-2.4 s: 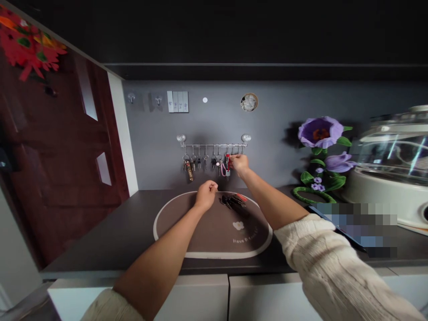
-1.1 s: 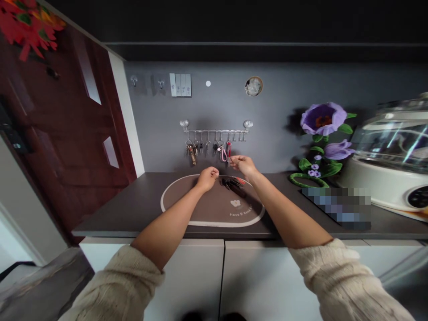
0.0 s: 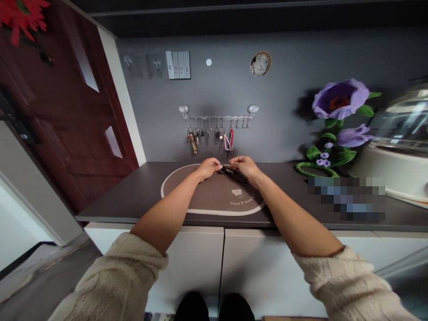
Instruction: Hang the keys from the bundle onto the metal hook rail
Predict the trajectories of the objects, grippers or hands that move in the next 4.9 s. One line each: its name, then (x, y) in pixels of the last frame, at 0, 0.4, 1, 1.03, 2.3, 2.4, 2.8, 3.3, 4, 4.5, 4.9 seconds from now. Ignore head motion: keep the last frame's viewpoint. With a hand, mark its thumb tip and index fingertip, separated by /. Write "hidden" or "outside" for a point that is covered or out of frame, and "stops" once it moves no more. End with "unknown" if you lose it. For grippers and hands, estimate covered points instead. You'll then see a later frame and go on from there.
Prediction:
black key bunch with dark leather strap: (231, 172) (224, 166) (221, 164) (221, 164) (230, 165) (231, 164) (234, 160) (240, 151) (242, 136) stops
left hand: (223, 167)/(221, 167) (221, 159)/(219, 160) (218, 156)/(219, 158) (218, 156)/(219, 158) (226, 156)/(231, 153) (227, 157)/(229, 155) (227, 161)/(229, 160) (220, 158)/(223, 154) (221, 158)/(223, 158) stops
right hand: (231, 163)/(231, 162) (229, 158)/(230, 155) (223, 163)/(221, 162) (222, 164)/(221, 162) (232, 150)/(231, 153) (233, 151)/(232, 153) (238, 146)/(237, 149) (243, 136)/(241, 140) (245, 123)/(243, 126) stops

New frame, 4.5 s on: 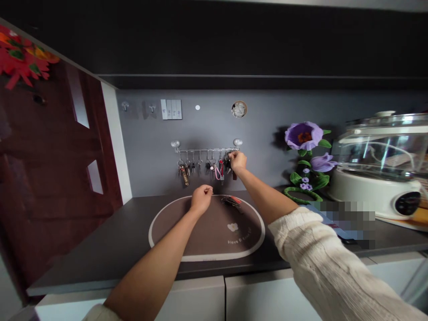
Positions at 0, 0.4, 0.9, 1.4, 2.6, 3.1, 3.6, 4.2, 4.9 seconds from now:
keys with silver tag: (229, 202) (229, 202) (229, 202) (229, 202) (223, 202) (220, 201) (220, 198) (222, 202) (218, 198)
left hand: (211, 189)/(213, 189) (212, 190)/(214, 190) (211, 191)/(214, 190) (213, 193)/(215, 193) (215, 202)/(216, 200) (215, 200)/(216, 199) (216, 194)/(218, 197) (219, 191)/(219, 191) (217, 186)/(217, 186)
right hand: (230, 155)/(228, 156) (230, 156)/(228, 157) (230, 160)/(227, 160) (231, 166)/(229, 162) (222, 199)/(224, 200) (221, 199)/(223, 200) (220, 195)/(221, 196) (221, 188)/(223, 189) (222, 188)/(222, 187)

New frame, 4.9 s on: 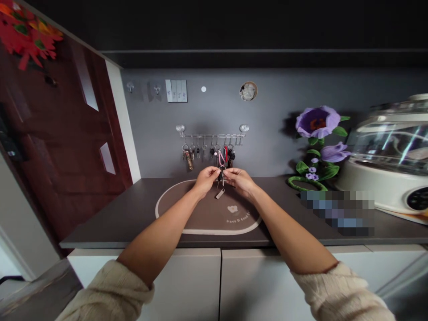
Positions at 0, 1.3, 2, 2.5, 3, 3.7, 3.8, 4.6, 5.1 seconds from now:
keys with silver tag: (221, 182) (239, 156) (236, 161) stops
key with small red fob: (237, 185) (237, 185) (237, 185) (237, 185) (237, 185) (233, 182) (232, 182) (224, 183) (222, 184)
left hand: (221, 171)/(221, 171) (221, 175)/(221, 177) (222, 175)/(222, 178) (222, 176)/(222, 178) (221, 175)/(221, 177) (221, 184)/(221, 184) (221, 185)/(221, 185) (220, 183)/(221, 183) (221, 178)/(221, 179)
right hand: (225, 172)/(225, 172) (242, 146)/(244, 147) (239, 149)/(239, 149) (239, 152)/(238, 151) (242, 158)/(242, 158) (233, 182)/(232, 181) (232, 183)/(231, 182) (226, 182)/(227, 184) (225, 177)/(224, 179)

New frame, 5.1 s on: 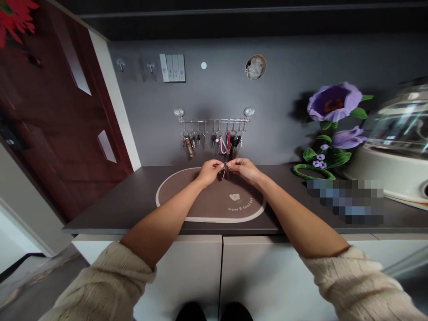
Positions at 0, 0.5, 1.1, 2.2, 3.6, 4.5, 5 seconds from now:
key with small red fob: (225, 172) (226, 168) (230, 162) (248, 138) (244, 139) (244, 139) (243, 135)
keys with tan patterned strap: (188, 146) (188, 146) (188, 146) (188, 146) (188, 146) (188, 146) (196, 139)
left hand: (224, 165)/(224, 166) (224, 161)/(224, 163) (226, 161)/(225, 161) (226, 165)/(225, 167) (215, 176)/(200, 142) (190, 145)/(176, 138) (208, 136)/(197, 137)
right hand: (227, 165)/(227, 166) (228, 163)/(228, 162) (233, 156)/(234, 159) (247, 132)/(248, 132) (240, 158)/(250, 139) (242, 143)/(256, 134) (225, 135)/(245, 132)

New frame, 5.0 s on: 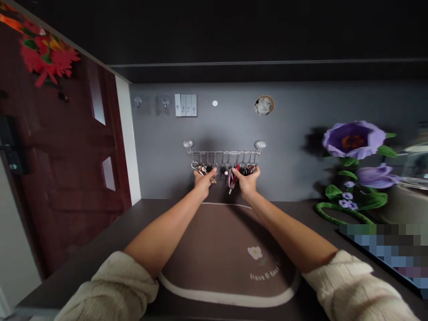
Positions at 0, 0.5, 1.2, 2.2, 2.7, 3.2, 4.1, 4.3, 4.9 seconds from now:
keys with red strap: (237, 173) (244, 170) (251, 186) (255, 212) (257, 226) (257, 226) hidden hidden hidden
black key bunch with dark leather strap: (243, 171) (253, 166) (260, 187) (259, 235) stops
keys with silver tag: (249, 170) (257, 166) (249, 196) (253, 213) (256, 223) (256, 223) hidden hidden hidden
key with small red fob: (254, 169) (262, 166) hidden hidden hidden hidden hidden hidden hidden
keys with tan patterned strap: (203, 172) (202, 177) (200, 185) (184, 226) stops
keys with pink loop strap: (231, 179) (231, 179) (231, 179) (225, 179) (235, 169) (233, 228) stops
small black-headed keys: (210, 169) hidden hidden (197, 226) stops
keys with metal clip: (217, 174) (217, 174) (217, 174) (217, 167) (220, 166) (216, 229) stops
right hand: (235, 169)/(255, 165) (246, 162)/(261, 161) (246, 178)/(251, 168) (222, 167)/(224, 168) (226, 160)/(229, 162) (221, 176)/(228, 174) (211, 213)/(220, 217) (231, 174)/(233, 198) (210, 182)/(211, 193)

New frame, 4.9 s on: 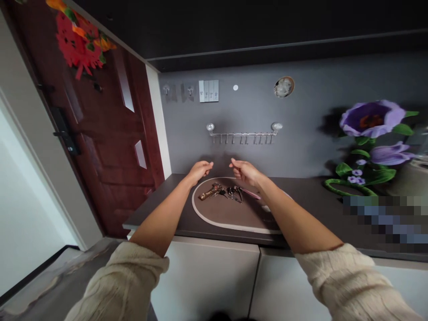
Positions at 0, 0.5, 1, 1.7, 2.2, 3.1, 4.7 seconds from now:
keys with tan patterned strap: (208, 193) (208, 193) (207, 192) (207, 185) (212, 182) (219, 175) hidden
left hand: (213, 162)/(211, 169) (219, 180)/(217, 183) (217, 183)/(217, 184) (213, 171)/(212, 171) (214, 166)/(212, 167) (215, 164)/(216, 165) (202, 161)/(205, 165)
right hand: (233, 159)/(233, 168) (223, 184)/(221, 184) (222, 186)/(221, 186) (219, 178)/(220, 177) (217, 168)/(217, 170) (220, 162)/(219, 164) unknown

